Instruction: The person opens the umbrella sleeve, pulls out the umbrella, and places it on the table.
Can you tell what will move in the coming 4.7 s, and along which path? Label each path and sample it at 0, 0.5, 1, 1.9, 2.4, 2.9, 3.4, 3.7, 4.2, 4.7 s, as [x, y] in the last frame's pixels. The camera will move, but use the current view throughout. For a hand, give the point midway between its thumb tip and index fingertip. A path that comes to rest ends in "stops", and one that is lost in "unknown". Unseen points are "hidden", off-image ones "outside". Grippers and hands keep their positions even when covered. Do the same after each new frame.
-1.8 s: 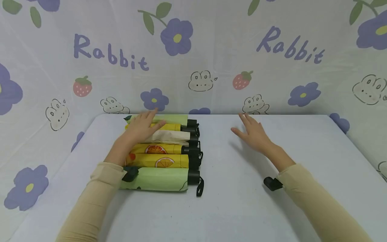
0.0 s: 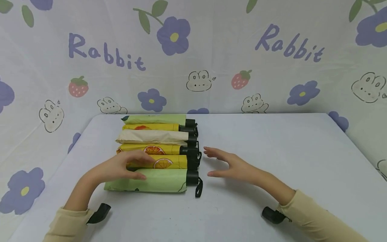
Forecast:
left hand: [158, 165] [156, 169] [156, 169] [156, 171] stops
right hand: [208, 157] [205, 164] [203, 165] [197, 171] [196, 173] [195, 176] [194, 175] [193, 175] [195, 175] [200, 173]

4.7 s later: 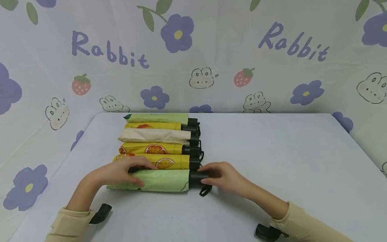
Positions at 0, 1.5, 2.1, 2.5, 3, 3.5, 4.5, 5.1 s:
black folded umbrella with yellow tip: [198, 179] [207, 179] [209, 179] [212, 178] [217, 178] [228, 177] [253, 177] [260, 183]
right hand: [202, 172] [226, 169] [230, 171] [236, 170] [249, 167] [265, 165] [290, 166] [295, 175]

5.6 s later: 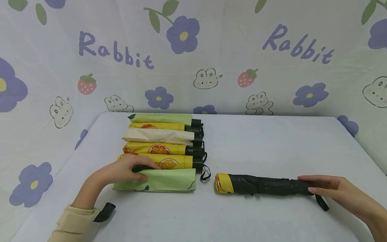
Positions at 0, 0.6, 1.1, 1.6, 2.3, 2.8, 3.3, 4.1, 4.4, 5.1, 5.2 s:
left hand: [161, 170] [163, 170] [160, 158] [161, 155] [161, 156] stops
right hand: [296, 176] [295, 171] [288, 164] [265, 154] [237, 151] [224, 152] [213, 154] [203, 157] [202, 159] stops

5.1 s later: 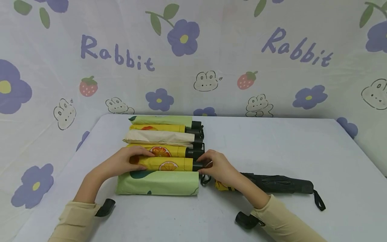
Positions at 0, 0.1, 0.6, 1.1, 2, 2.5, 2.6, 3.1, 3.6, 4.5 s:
yellow citrus-print umbrella sleeve: [160, 164] [160, 164] [160, 165] [160, 163] [160, 163] [163, 163] [164, 163] [167, 164] [170, 164] [171, 164]
black folded umbrella with green striped tip: [198, 165] [198, 165] [199, 164] [202, 161] [208, 158] [214, 159] [215, 159] [221, 159] [228, 159] [237, 158]
right hand: [200, 163] [200, 163] [201, 161] [204, 157] [219, 152] [229, 151] [231, 151] [237, 151] [245, 150] [267, 147]

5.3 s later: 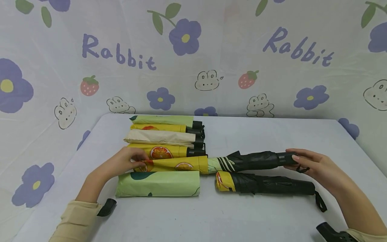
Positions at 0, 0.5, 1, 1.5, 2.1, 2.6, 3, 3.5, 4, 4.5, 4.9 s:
black folded umbrella with green striped tip: [249, 161] [256, 169] [257, 170] [258, 171] [260, 172] [261, 169] [261, 170] stops
left hand: [155, 161] [153, 161] [153, 161] [154, 161] [155, 161] [155, 161] [156, 161] [154, 152] [149, 144] stops
right hand: [284, 151] [292, 159] [293, 163] [293, 165] [295, 165] [296, 167] [296, 165] [295, 163] [296, 162] [296, 158] [291, 147]

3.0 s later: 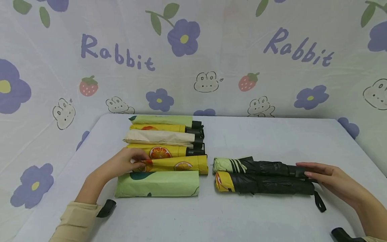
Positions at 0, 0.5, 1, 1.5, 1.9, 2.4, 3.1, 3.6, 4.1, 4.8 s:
left hand: [156, 161] [154, 152] [149, 144] [149, 146] stops
right hand: [295, 164] [295, 162] [295, 160] [295, 157] [290, 145] [273, 138] [246, 138] [229, 139] [216, 141] [205, 148]

